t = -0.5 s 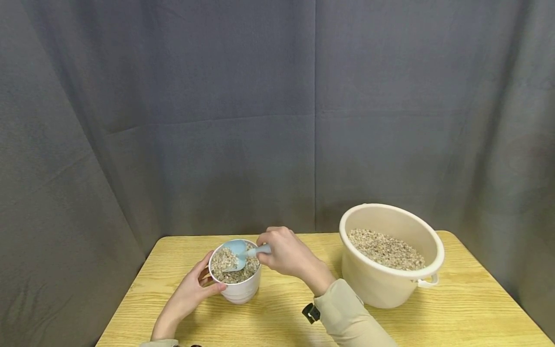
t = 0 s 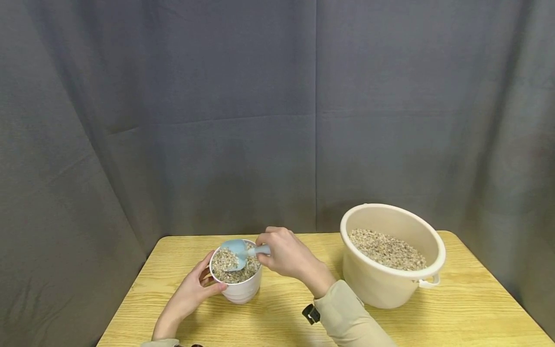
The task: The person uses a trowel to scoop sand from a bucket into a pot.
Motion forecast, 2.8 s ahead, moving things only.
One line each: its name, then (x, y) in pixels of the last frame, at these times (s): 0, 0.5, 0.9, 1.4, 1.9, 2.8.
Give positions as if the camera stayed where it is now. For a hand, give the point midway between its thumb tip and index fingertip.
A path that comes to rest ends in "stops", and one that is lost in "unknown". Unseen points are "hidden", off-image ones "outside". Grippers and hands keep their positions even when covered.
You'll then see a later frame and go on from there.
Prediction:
light blue plastic trowel: (241, 252) (245, 252) (253, 251) (261, 250) (264, 249) (266, 246)
right hand: (261, 247) (265, 246) (274, 243) (283, 241) (285, 240) (285, 231)

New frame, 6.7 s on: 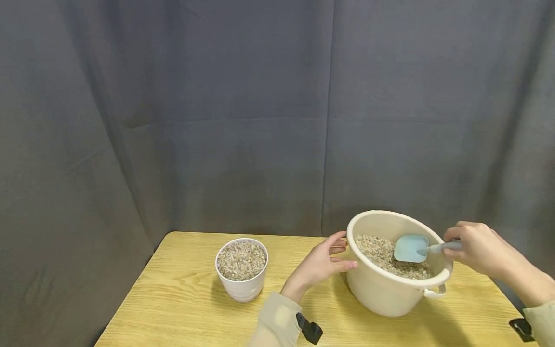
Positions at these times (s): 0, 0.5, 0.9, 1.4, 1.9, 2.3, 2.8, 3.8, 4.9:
light blue plastic trowel: (420, 250) (417, 252) (415, 253) (395, 252) (390, 250) (387, 252) (391, 249) (407, 242) (389, 237)
left hand: (347, 241) (355, 241) (354, 242) (354, 242) (354, 242) (354, 241) (354, 241) (354, 241) (333, 240)
right hand: (433, 243) (429, 246) (426, 248) (411, 246) (404, 246) (403, 247) (408, 245) (429, 247) (409, 242)

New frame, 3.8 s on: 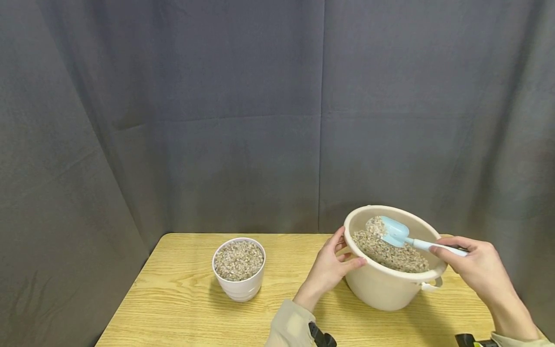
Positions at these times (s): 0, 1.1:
light blue plastic trowel: (404, 237) (386, 233)
left hand: (351, 237) (330, 237)
right hand: (425, 241) (406, 237)

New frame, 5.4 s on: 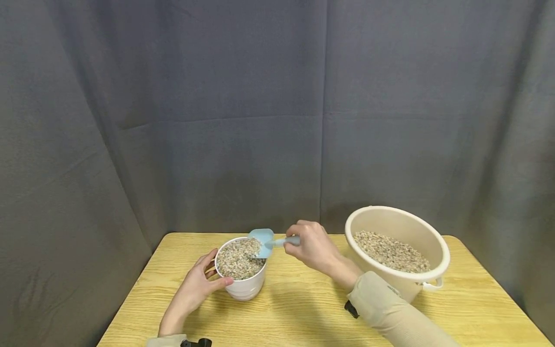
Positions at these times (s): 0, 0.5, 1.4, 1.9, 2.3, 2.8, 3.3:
light blue plastic trowel: (269, 244) (270, 244) (273, 244) (264, 244) (262, 237) (262, 239) (273, 234)
right hand: (288, 237) (288, 239) (289, 243) (278, 242) (278, 238) (279, 238) (293, 235)

